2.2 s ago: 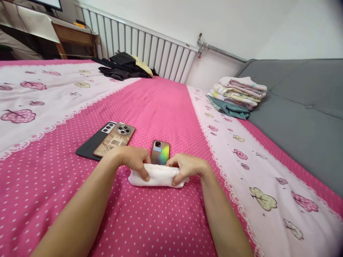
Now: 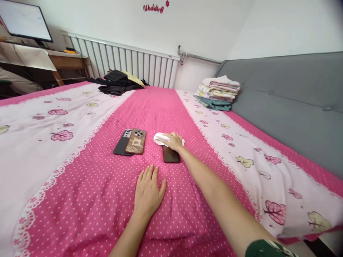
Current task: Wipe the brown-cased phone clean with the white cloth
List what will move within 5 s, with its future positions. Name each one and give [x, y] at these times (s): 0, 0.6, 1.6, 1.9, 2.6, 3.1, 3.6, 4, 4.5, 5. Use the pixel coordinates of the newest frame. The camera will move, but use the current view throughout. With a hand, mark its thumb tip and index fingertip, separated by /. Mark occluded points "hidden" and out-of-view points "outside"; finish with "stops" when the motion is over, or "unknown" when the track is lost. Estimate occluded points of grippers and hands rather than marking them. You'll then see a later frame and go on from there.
white cloth: [166, 140] [171, 163] [166, 143] [165, 149] [165, 170] [162, 154] [162, 152] [163, 160] [168, 180] [164, 161]
phone with glossy iridescent brown case: [171, 154] [171, 154] [169, 156] [169, 164] [166, 172] [170, 174] stops
left hand: [163, 179]/[157, 167] [158, 183]/[157, 174] [159, 181]/[159, 175] [159, 181]/[159, 175] [157, 183]/[159, 179] [158, 183]/[159, 175] [158, 182]/[159, 175] [158, 182]/[159, 175] [155, 186]/[159, 180] [158, 183]/[159, 175]
right hand: [162, 140]/[164, 134] [168, 166]/[168, 158] [160, 142]/[164, 137] [160, 149]/[163, 143] [161, 171]/[161, 160] [158, 154]/[159, 147] [157, 152]/[159, 145] [159, 160]/[160, 151] [165, 180]/[164, 169] [162, 160]/[162, 153]

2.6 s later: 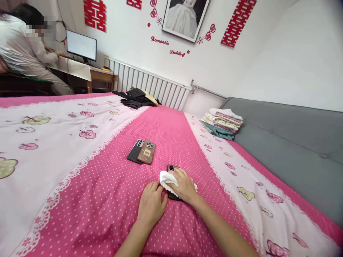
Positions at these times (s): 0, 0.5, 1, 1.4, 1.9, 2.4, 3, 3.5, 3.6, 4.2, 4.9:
white cloth: [171, 183] [170, 167] [169, 166] [171, 173] [174, 193] [171, 174] [169, 165] [174, 194] [172, 191] [170, 164] [174, 195]
left hand: [164, 193]/[166, 190] [164, 193]/[165, 186] [165, 193]/[166, 186] [164, 192]/[166, 186] [161, 196]/[165, 190] [164, 193]/[166, 187] [166, 197]/[169, 186] [165, 197]/[168, 192] [167, 196]/[169, 194] [170, 196]/[169, 190] [166, 198]/[167, 194]
right hand: [168, 182]/[168, 172] [166, 166]/[168, 161] [166, 165]/[168, 159] [167, 171]/[169, 164] [171, 192]/[171, 182] [169, 173]/[170, 166] [168, 165]/[170, 160] [172, 193]/[173, 185] [172, 189]/[173, 182] [169, 163]/[172, 160] [174, 193]/[174, 183]

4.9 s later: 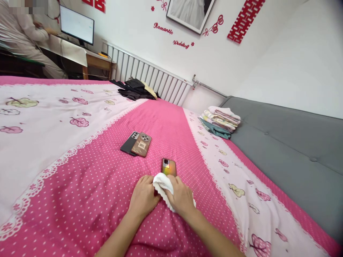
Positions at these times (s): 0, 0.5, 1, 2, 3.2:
white cloth: [166, 188] [168, 164] [165, 161] [178, 173] [177, 170]
right hand: [165, 186]/[166, 177] [167, 164]/[171, 156] [162, 162]/[162, 153] [175, 167]/[174, 159] [175, 165]/[172, 158]

